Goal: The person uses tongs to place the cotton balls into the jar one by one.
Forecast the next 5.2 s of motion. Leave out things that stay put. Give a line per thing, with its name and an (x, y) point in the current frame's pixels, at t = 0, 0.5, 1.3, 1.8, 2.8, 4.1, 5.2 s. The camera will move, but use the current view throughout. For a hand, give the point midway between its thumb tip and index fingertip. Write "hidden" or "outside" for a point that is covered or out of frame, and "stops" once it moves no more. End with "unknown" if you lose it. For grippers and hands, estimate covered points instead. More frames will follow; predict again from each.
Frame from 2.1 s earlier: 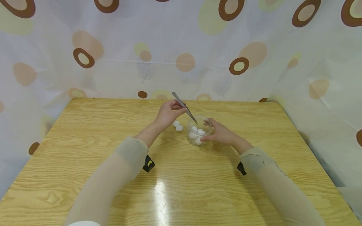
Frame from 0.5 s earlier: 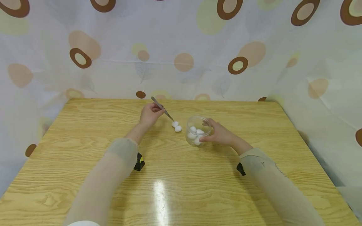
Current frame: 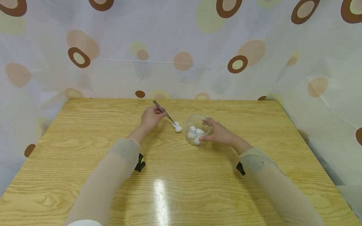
metal tweezers: (165, 112) (161, 111) (154, 102) (158, 96) (180, 94) (186, 104) (167, 109)
white cotton ball: (176, 125) (173, 124) (171, 114) (175, 108) (197, 110) hidden hidden
left hand: (171, 112) (167, 111) (161, 102) (165, 96) (186, 95) (192, 104) (173, 109)

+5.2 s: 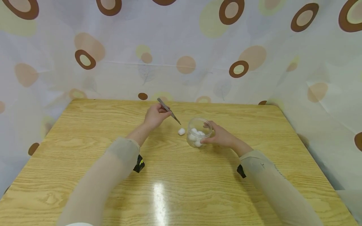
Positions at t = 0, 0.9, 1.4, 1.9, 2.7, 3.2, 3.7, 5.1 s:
metal tweezers: (169, 111) (172, 120) (172, 121) (168, 118) (168, 105) (173, 103) (175, 104) (176, 106)
white cotton ball: (182, 132) (182, 133) (181, 133) (180, 129) (184, 116) (189, 115) (190, 116) (194, 129)
left hand: (176, 111) (178, 119) (178, 121) (175, 117) (174, 105) (180, 103) (181, 104) (182, 106)
right hand: (206, 130) (205, 130) (205, 130) (205, 130) (205, 131) (205, 131) (199, 130) (198, 131)

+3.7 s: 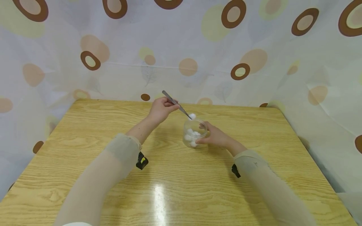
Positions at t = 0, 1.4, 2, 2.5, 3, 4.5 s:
metal tweezers: (177, 105) (178, 107) (169, 107) (163, 115) (163, 123) (165, 131)
white cotton ball: (192, 117) (195, 130) stops
left hand: (183, 105) (184, 107) (176, 107) (169, 113) (168, 119) (170, 129)
right hand: (201, 131) (199, 132) (200, 132) (208, 132) (209, 134) unknown

